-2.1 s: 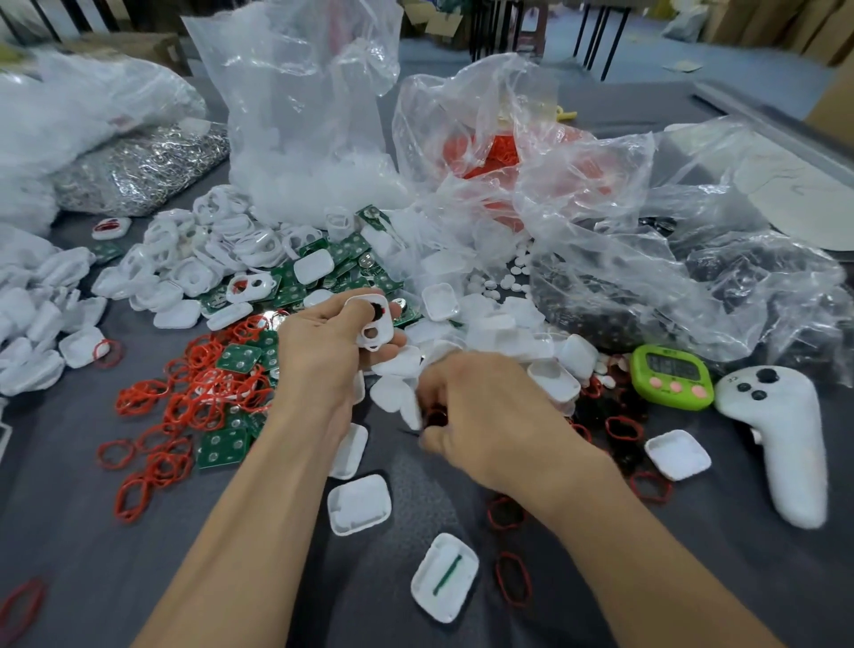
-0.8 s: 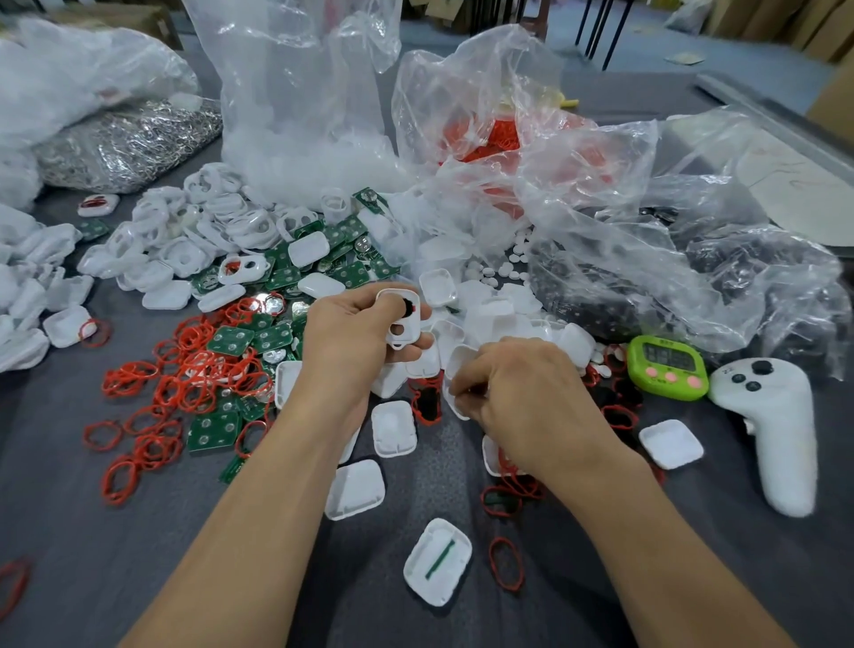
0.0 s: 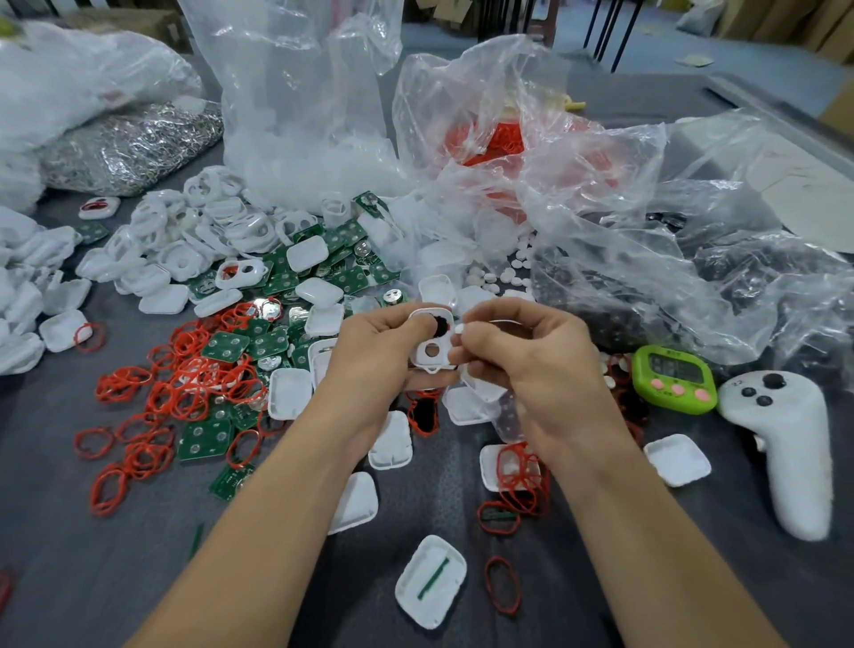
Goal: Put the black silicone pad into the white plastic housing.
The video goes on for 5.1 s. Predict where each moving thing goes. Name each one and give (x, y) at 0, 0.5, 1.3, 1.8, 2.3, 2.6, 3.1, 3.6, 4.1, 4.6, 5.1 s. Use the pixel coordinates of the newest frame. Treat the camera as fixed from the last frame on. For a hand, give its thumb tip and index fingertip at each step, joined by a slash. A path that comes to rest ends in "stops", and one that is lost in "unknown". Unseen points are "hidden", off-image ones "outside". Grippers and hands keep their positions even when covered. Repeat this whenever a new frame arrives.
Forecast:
white plastic housing: (432, 339) (451, 340) (459, 333) (454, 330) (467, 345) (464, 341) (466, 350) (463, 328) (472, 350) stops
left hand: (434, 320)/(454, 321) (445, 322)/(469, 319) (456, 335)/(468, 298) (449, 324)/(469, 297) (460, 339)/(479, 312) (456, 329)/(477, 308) (462, 338)/(482, 323) (447, 313)/(483, 305) (463, 335)/(486, 325) (482, 360)/(502, 323) (472, 365)/(497, 340)
right hand: (458, 335)/(462, 326) (469, 332)/(471, 325) (455, 354)/(460, 354) (472, 344)/(461, 346) (463, 351)/(464, 357) (478, 339)/(479, 343) (458, 352)/(464, 351) (533, 299)/(544, 320) (489, 319)/(489, 319) (497, 320)/(495, 328) (488, 323)/(491, 332)

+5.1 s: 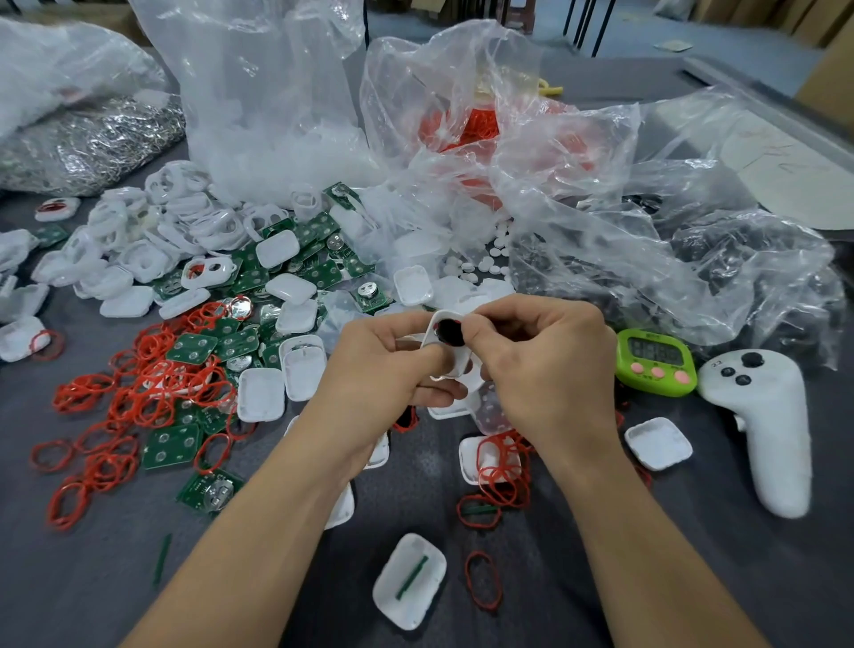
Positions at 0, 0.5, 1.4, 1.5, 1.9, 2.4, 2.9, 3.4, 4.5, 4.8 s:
white plastic housing: (447, 342) (445, 346) (448, 357) (448, 357) (446, 358) (446, 358) (439, 351) (417, 330) stops
translucent silicone pad: (490, 409) (490, 409) (490, 409) (490, 409) (490, 409) (490, 409) (490, 409) (493, 400) (474, 316) (486, 301)
left hand: (448, 357)/(472, 331) (443, 362)/(461, 347) (425, 361)/(472, 334) (436, 365)/(477, 328) (448, 375)/(479, 328) (439, 330)/(475, 342) (427, 314)/(483, 339) (401, 299)/(459, 317) (396, 293)/(446, 310) (404, 292)/(450, 313)
right hand: (462, 313)/(464, 323) (463, 314)/(459, 326) (457, 316)/(458, 328) (457, 319)/(457, 327) (461, 322)/(458, 331) (464, 320)/(459, 333) (477, 300)/(478, 308) (473, 398)/(482, 374) (489, 313)/(481, 301) (501, 293)/(503, 286)

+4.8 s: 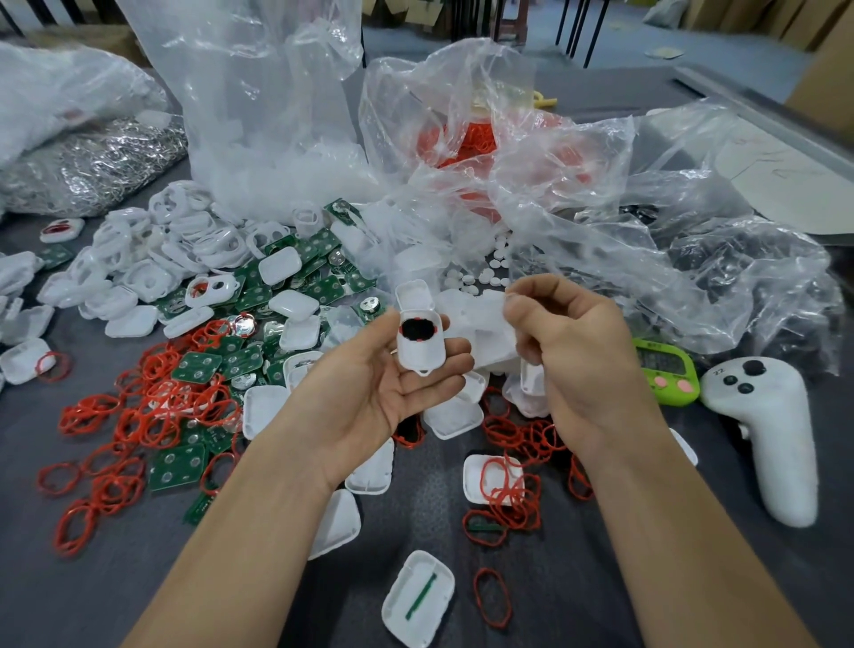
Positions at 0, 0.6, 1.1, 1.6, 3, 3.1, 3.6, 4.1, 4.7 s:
white plastic housing: (420, 341) (411, 334) (420, 336) (440, 343) (438, 348) (434, 348) (438, 359) (434, 366) (419, 344)
translucent silicone pad: (488, 315) (464, 331) (469, 329) (441, 339) (438, 345) (434, 345) (438, 355) (434, 363) (418, 343)
left hand: (406, 307)/(453, 327) (394, 307)/(441, 314) (402, 304)/(448, 314) (414, 317)/(465, 322) (416, 320)/(461, 327) (425, 323)/(463, 326) (441, 379)/(473, 346) (440, 373)/(471, 350) (382, 308)/(444, 323)
right hand: (502, 307)/(504, 300) (463, 338)/(455, 303) (478, 333)/(482, 323) (461, 331)/(462, 324) (482, 309)/(479, 302) (484, 317)/(473, 309) (451, 331)/(450, 334) (441, 333)/(445, 343) (493, 306)/(483, 306)

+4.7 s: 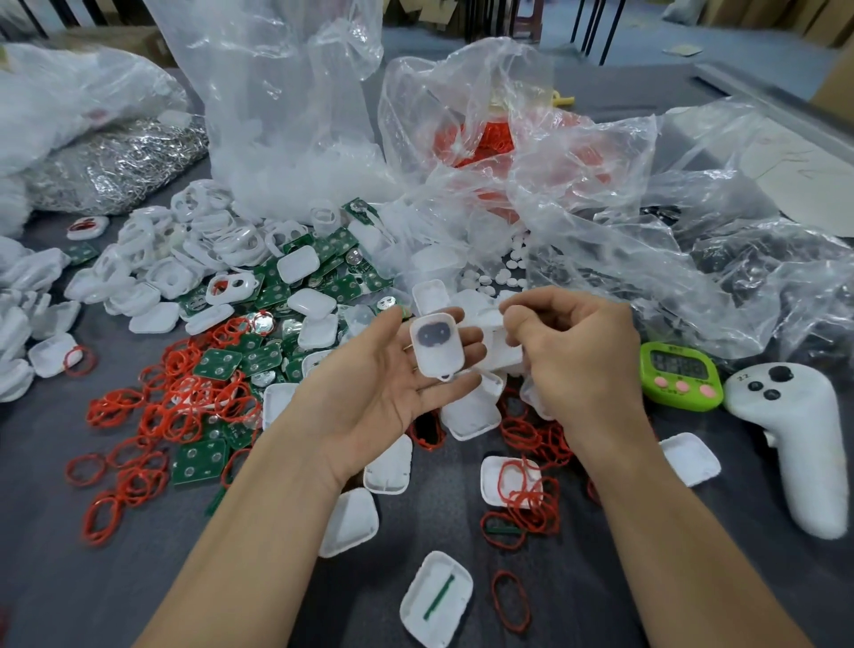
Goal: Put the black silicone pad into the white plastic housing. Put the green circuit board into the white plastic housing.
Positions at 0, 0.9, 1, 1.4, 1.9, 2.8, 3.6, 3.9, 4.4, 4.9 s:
white plastic housing: (436, 345) (346, 303) (357, 308) (427, 337) (443, 347) (403, 323) (426, 339) (432, 342) (440, 355) (448, 369)
translucent silicone pad: (436, 343) (346, 302) (357, 305) (427, 334) (442, 345) (402, 321) (426, 337) (432, 339) (440, 352) (442, 354)
green circuit board: (387, 303) (408, 271) (410, 268) (473, 326) (491, 318) (404, 474) (483, 335) (507, 319) (490, 319) (459, 361)
left hand: (400, 308)/(462, 324) (322, 284)/(366, 282) (335, 290)/(375, 285) (406, 312)/(444, 306) (425, 321)/(460, 312) (381, 300)/(419, 300) (410, 312)/(441, 309) (415, 313)/(446, 310) (428, 320)/(465, 324) (439, 322)/(480, 337)
right hand: (512, 308)/(502, 307) (399, 290)/(390, 286) (425, 267)/(428, 264) (484, 331)/(463, 308) (488, 321)/(483, 296) (412, 477)/(367, 481) (489, 334)/(488, 326) (502, 328)/(492, 297) (479, 321)/(505, 301) (472, 335)/(457, 320)

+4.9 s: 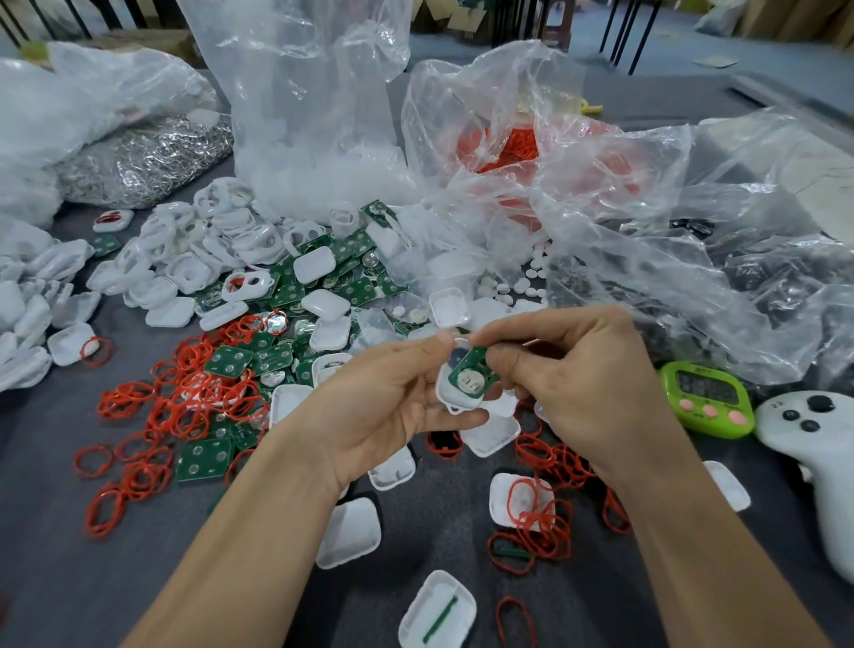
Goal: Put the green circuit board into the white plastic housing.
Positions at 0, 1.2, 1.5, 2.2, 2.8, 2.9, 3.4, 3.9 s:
translucent silicone pad: (455, 363) (455, 381) (455, 386) hidden hidden hidden hidden hidden
right hand: (487, 346)/(472, 329) (483, 350)/(466, 339) (496, 339)/(486, 329) (484, 350)/(473, 340) (506, 336)/(500, 324) (497, 355)/(487, 326) (472, 381)/(462, 309) (463, 374)/(459, 330)

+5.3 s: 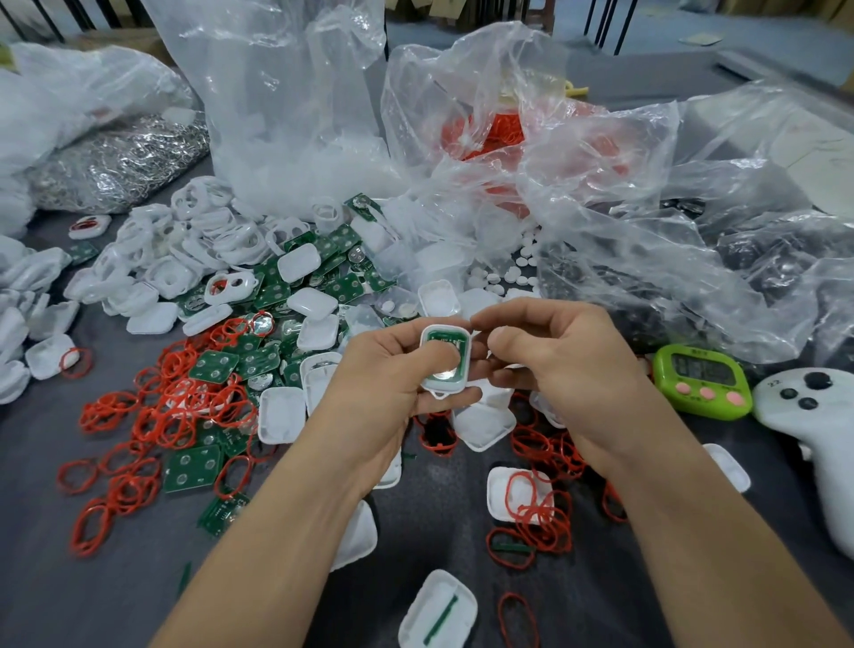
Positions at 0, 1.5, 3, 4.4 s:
white plastic housing: (444, 359) (452, 357) (474, 343) (465, 347)
green circuit board: (447, 355) (455, 352) (474, 341) (465, 346)
left hand: (454, 358)/(482, 335) (464, 344)/(490, 321) (456, 326)/(459, 329) (450, 327)/(447, 337)
right hand: (492, 339)/(473, 333) (478, 332)/(474, 326) (483, 320)/(484, 322) (482, 326)/(473, 338)

